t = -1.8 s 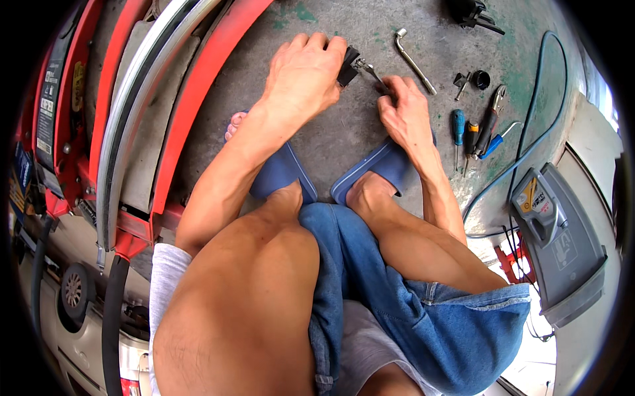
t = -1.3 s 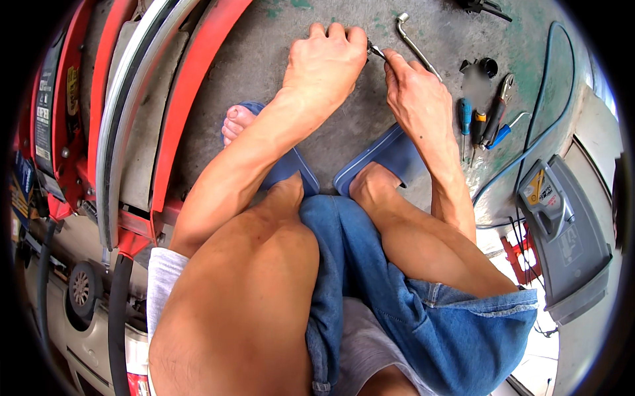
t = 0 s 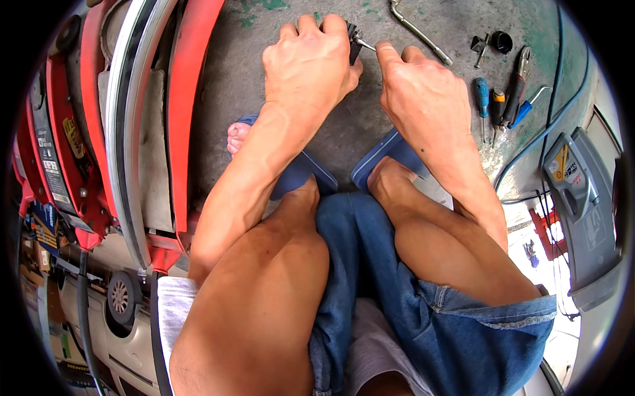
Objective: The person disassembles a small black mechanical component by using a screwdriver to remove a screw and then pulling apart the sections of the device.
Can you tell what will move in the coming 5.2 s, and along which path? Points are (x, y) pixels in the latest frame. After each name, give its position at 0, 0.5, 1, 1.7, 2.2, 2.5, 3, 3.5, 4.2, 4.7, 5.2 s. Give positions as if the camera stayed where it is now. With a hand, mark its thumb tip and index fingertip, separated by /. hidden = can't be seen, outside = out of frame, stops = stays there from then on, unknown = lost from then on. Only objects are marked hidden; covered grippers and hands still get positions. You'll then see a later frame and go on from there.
black plastic mounting bracket with bolt: (353, 46) (344, 46) (329, 45) (322, 44) (317, 46) (317, 56) (328, 59) (316, 59) stops
small silver combination wrench: (370, 47) (369, 47) (358, 44) (339, 40) (336, 42) (334, 53) (346, 57) (347, 69) (339, 77) stops
left hand: (348, 62)/(327, 40) (348, 59)/(320, 42) (343, 59)/(308, 40) (317, 24)/(304, 16) (303, 27)/(286, 47) (306, 36)/(291, 52) (316, 38)/(303, 53) (305, 48)/(296, 61) (311, 62)/(302, 71) stops
right hand: (397, 76)/(401, 69) (392, 82)/(388, 51) (384, 71)/(375, 41) (361, 66)/(364, 53) (365, 68)/(361, 49) (363, 77)/(367, 69) (362, 73)/(357, 59) (364, 74)/(380, 91) (346, 80)/(360, 91) stops

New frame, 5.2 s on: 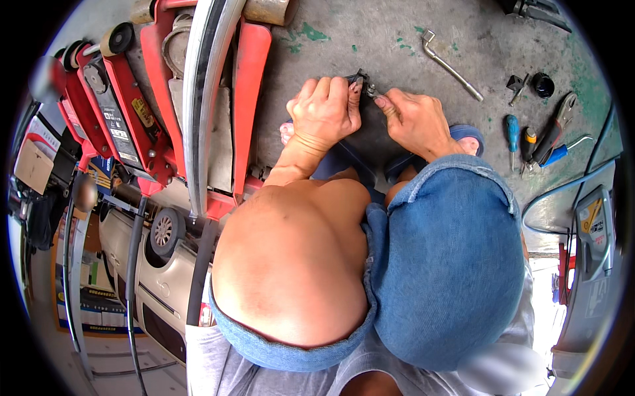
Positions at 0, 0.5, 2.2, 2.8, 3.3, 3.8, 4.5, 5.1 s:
black plastic mounting bracket with bolt: (357, 83) (350, 80) (340, 76) (340, 69) (348, 72) (344, 78) stops
small silver combination wrench: (374, 94) (363, 85) (365, 83) (363, 78) (368, 81) (361, 86) (362, 92) (359, 92)
left hand: (354, 84)/(342, 94) (339, 75)/(328, 87) (328, 63)/(320, 74) (333, 64)/(323, 74) (342, 68)/(329, 80) (338, 75)/(328, 88) (338, 80)/(327, 92) (334, 79)/(323, 91)
right hand: (379, 102)/(393, 108) (364, 92)/(379, 95) (396, 113)/(392, 92) (393, 102)/(395, 90) (382, 97)/(397, 100) (369, 95)/(386, 112) stops

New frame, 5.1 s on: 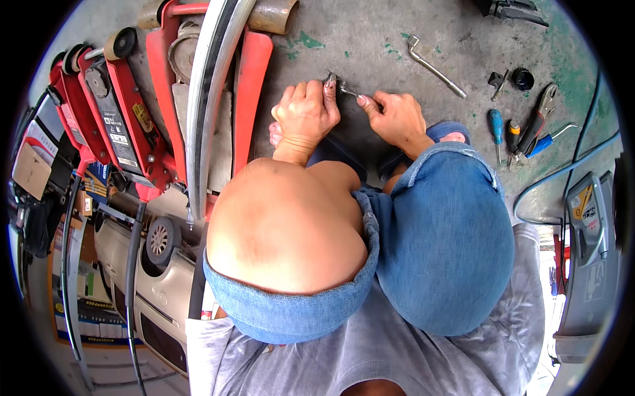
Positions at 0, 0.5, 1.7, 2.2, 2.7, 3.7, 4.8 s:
small silver combination wrench: (352, 94) (352, 92) (381, 87) (368, 93) (368, 93) (360, 93) (356, 94)
left hand: (328, 82)/(319, 93) (330, 80)/(318, 93) (343, 72)/(329, 76) (339, 71)/(326, 78) (341, 74)/(326, 81) (340, 84)/(325, 95) (336, 85)/(319, 91)
right hand: (359, 98)/(375, 108) (358, 94)/(374, 105) (397, 110)/(399, 103) (391, 118)/(392, 103) (387, 115)/(391, 105) (369, 102)/(381, 110) (365, 101)/(373, 108)

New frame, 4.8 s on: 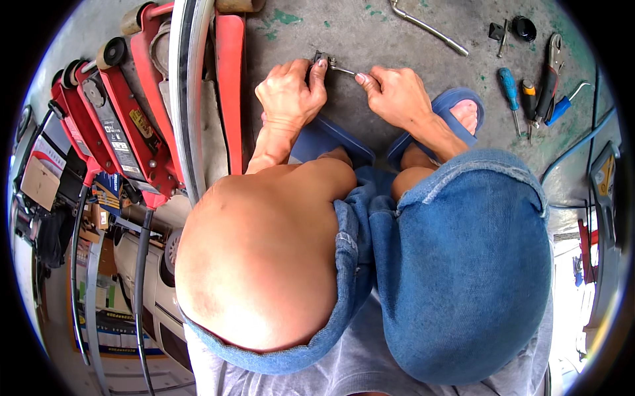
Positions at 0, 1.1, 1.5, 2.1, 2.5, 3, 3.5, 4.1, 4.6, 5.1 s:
black plastic mounting bracket with bolt: (322, 65) (314, 72) (366, 59) (355, 60) (361, 63) (361, 63) (361, 65) (365, 75) (363, 80) (359, 81)
small silver combination wrench: (349, 72) (342, 73) (397, 61) (373, 59) (368, 59) (367, 53) (375, 57) (376, 71) (376, 78) (372, 78)
left hand: (324, 63)/(308, 73) (316, 52)/(304, 60) (365, 34)/(356, 43) (339, 31)/(336, 47) (345, 38)/(338, 53) (348, 39)/(343, 58) (349, 38)/(343, 56) (358, 54)/(350, 70) (356, 55)/(349, 71) (353, 55)/(344, 67)
right hand: (359, 77)/(371, 86) (357, 76)/(371, 83) (420, 83)/(427, 82) (386, 75)/(400, 72) (389, 81)/(399, 77) (398, 69)/(402, 69) (395, 73)/(402, 72) (390, 94)/(395, 92) (385, 89)/(390, 89) (378, 84)/(387, 87)

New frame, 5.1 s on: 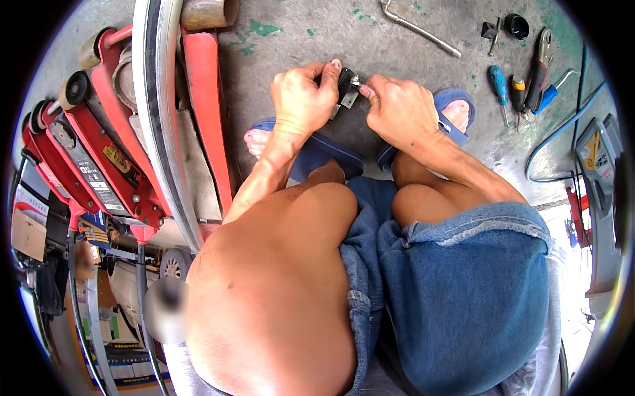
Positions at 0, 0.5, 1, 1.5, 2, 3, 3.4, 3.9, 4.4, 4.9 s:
black plastic mounting bracket with bolt: (345, 90) (343, 86) (336, 81) (318, 127) (358, 137) (349, 130) (353, 126) stops
small silver combination wrench: (359, 85) (357, 83) (351, 72) (491, 97) (414, 146) (410, 166) (408, 175) stops
left hand: (337, 63)/(328, 76) (337, 61)/(327, 78) (331, 50)/(320, 64) (270, 81)/(294, 114) (314, 117)/(339, 122) (305, 106)/(333, 102) (308, 104)/(336, 102) (311, 106)/(335, 98) stops
right hand: (366, 92)/(375, 94) (362, 88)/(372, 90) (361, 80)/(372, 79) (464, 124)/(472, 104) (388, 106)/(384, 121) (359, 147)/(362, 107) (365, 140)/(361, 101) stops

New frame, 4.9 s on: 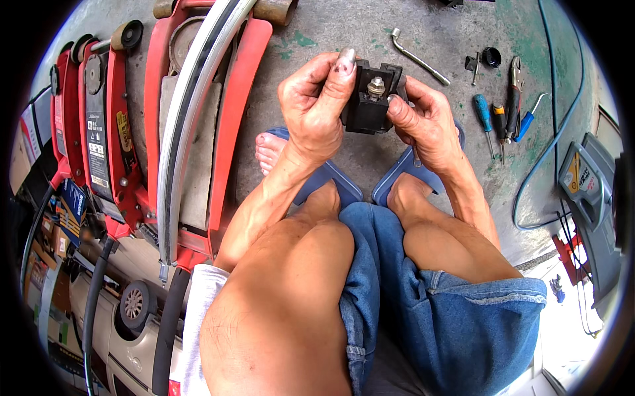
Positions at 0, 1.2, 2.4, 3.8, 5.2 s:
left hand: (349, 62)/(361, 71) (352, 55)/(365, 67) (352, 53)/(367, 60) (353, 55)/(366, 59) (366, 84)/(377, 56)
right hand: (382, 103)/(373, 92) (387, 91)/(383, 108) (389, 85)/(388, 112) (390, 84)/(383, 105) (395, 84)/(382, 87)

